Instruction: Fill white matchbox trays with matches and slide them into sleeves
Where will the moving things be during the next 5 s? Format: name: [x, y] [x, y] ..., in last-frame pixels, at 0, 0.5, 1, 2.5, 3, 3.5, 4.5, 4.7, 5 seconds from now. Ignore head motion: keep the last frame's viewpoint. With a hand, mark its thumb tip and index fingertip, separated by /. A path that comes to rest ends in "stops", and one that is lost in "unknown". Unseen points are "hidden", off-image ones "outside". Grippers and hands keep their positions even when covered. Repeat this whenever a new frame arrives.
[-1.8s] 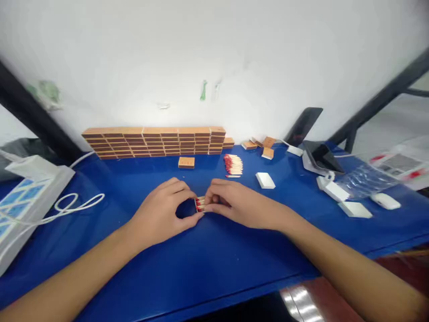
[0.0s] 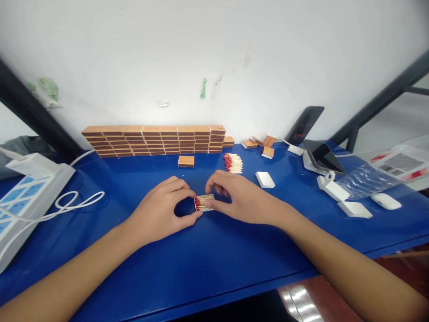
white matchbox tray filled with matches: [204, 203] [206, 202] [207, 190] [215, 184] stops
closed orange matchbox: [186, 161] [186, 161] [186, 160] [238, 140] [228, 135] [247, 142] [242, 148] stops
orange matchbox sleeve: [229, 140] [229, 140] [229, 140] [229, 140] [229, 140] [229, 140] [239, 131] [253, 135] [255, 169]
orange matchbox sleeve: [228, 145] [228, 145] [228, 145] [228, 145] [228, 145] [228, 145] [239, 136] [252, 139] [272, 171]
left hand: [200, 211]/[199, 202] [201, 210]/[200, 196] [187, 166]/[186, 155] [213, 173]/[206, 155] [200, 185]/[197, 173] [198, 186]/[195, 175] stops
right hand: [207, 202]/[210, 197] [206, 200]/[207, 191] [212, 200]/[214, 189] [241, 149]/[240, 142] [229, 142]/[231, 137] [251, 149]/[249, 140] [238, 140]/[238, 136] [252, 146]/[250, 142] [255, 149]/[253, 147]

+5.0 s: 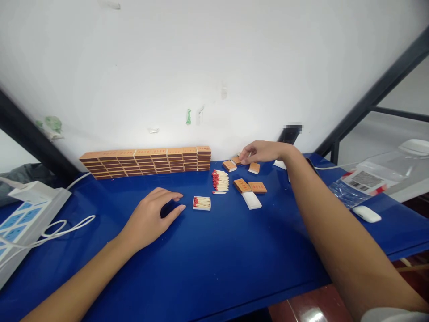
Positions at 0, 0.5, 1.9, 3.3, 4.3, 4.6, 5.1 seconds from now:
white matchbox tray filled with matches: [202, 203] [202, 203] [202, 203] [199, 205] [191, 195] [190, 194] hidden
closed orange matchbox: [229, 165] [219, 163] [215, 168] stops
orange matchbox sleeve: [241, 186] [241, 186] [241, 186] [241, 185] [208, 185] [206, 186] [191, 201]
left hand: [184, 207]/[184, 198] [184, 206]/[184, 199] [191, 216]/[194, 195] [196, 213]/[196, 203] [188, 204]/[189, 192] [187, 202]/[187, 190] [193, 213]/[189, 193]
right hand: [241, 168]/[240, 165] [223, 166]/[221, 161] [240, 173]/[243, 171] [241, 191]/[239, 181] [200, 195]/[208, 178] [199, 196]/[206, 177] [194, 203]/[185, 187]

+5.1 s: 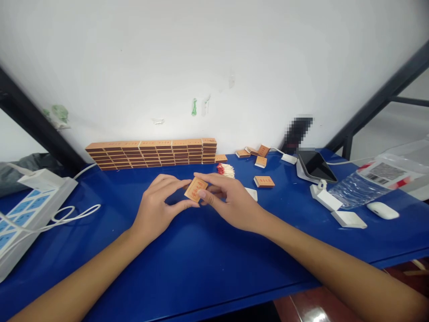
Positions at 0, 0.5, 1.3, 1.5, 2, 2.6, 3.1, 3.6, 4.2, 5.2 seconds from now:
orange matchbox sleeve: [196, 190] [211, 165] [221, 155] stops
white matchbox tray: [289, 158] [289, 158] [289, 158] [289, 158] [287, 159] [197, 210] stops
bunch of red-tipped matches: hidden hidden hidden hidden hidden hidden [225, 182] [224, 184] [221, 187] [201, 210]
left hand: [198, 203]/[194, 183] [189, 192]/[190, 177] [191, 197]/[194, 192] [192, 198]/[195, 193] [192, 199]/[196, 196] [204, 219]/[203, 197] [199, 217]/[199, 199] [196, 217]/[198, 206] [197, 216]/[197, 206] [198, 214]/[197, 205]
right hand: [199, 192]/[190, 176] [218, 173]/[216, 162] [267, 164]/[266, 164] [285, 157]/[287, 157] [285, 161]/[287, 161] [207, 213]/[204, 216] [226, 186]/[229, 184] [227, 183]/[230, 187] [227, 183]/[226, 186] [210, 205]/[208, 207]

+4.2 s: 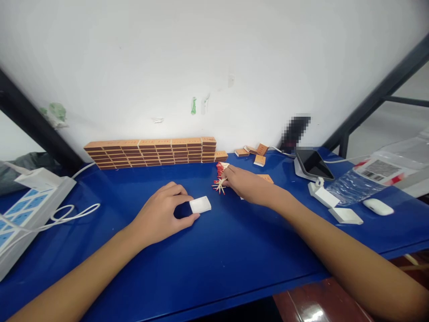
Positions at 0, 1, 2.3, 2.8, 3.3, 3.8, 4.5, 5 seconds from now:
white matchbox tray: [200, 205] [200, 206] [200, 206] [199, 207] [198, 205] [195, 197] [199, 206] [201, 205]
bunch of red-tipped matches: [221, 185] [201, 208] [201, 209] [200, 209] [199, 208] [196, 200] [200, 209] [201, 208]
few red-tipped matches: hidden hidden hidden hidden hidden hidden [219, 188] [205, 201]
left hand: [197, 213]/[197, 204] [198, 212]/[197, 203] [198, 214]/[198, 204] [197, 212]/[198, 203] [197, 211]/[198, 204] [196, 204]/[194, 196] [198, 213]/[199, 202] [200, 212]/[200, 203]
right hand: [226, 181]/[226, 185] [210, 203]/[208, 205] [212, 191]/[215, 194] [207, 197]/[196, 191] [209, 195]/[200, 199] [196, 193]/[197, 194] [222, 191]/[222, 189] [210, 198]/[210, 201]

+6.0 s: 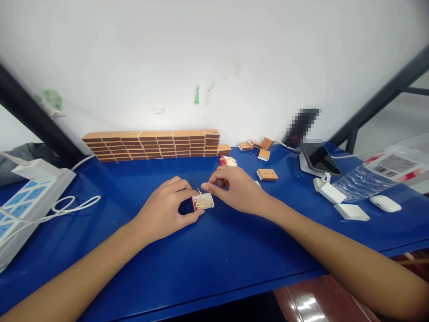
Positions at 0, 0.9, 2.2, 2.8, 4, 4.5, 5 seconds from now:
white matchbox tray: [203, 201] [204, 205] [208, 212] [208, 207] [200, 198] stops
white matchbox tray: [257, 184] [257, 184] [257, 184] [257, 184] [251, 187] [230, 188] [230, 188]
bunch of red-tipped matches: [203, 204] [204, 207] [208, 213] [208, 210] [200, 200] stops
left hand: [202, 209]/[201, 199] [203, 214]/[201, 203] [201, 216]/[196, 206] [204, 215]/[201, 205] [195, 204]/[192, 195] stops
right hand: [202, 187]/[211, 193] [207, 202]/[201, 201] [201, 200]/[207, 200] [233, 177]/[234, 175] [251, 198]/[249, 184] [230, 175]/[232, 171] [230, 174]/[232, 175]

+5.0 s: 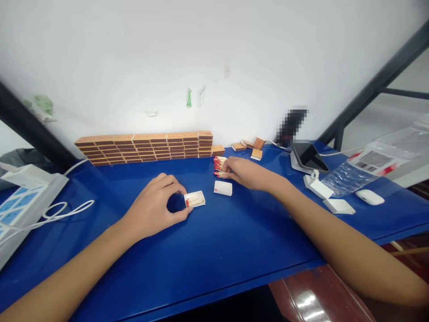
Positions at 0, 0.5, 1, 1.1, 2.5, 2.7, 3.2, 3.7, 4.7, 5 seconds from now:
white matchbox tray: [223, 188] [223, 188] [223, 188] [223, 188] [222, 193] [222, 193] [221, 194] [218, 197] stops
bunch of red-tipped matches: [222, 174] [222, 175] [223, 186] [224, 188] [222, 193] [222, 193] [220, 194] [218, 198] stops
right hand: [224, 175]/[226, 176] [225, 174]/[230, 178] [225, 185]/[228, 188] [227, 181]/[228, 184] [221, 189]/[227, 191] [225, 195]/[236, 195] [230, 190]/[232, 193] [219, 183]/[221, 179] [225, 183]/[227, 178] [224, 181]/[228, 183]

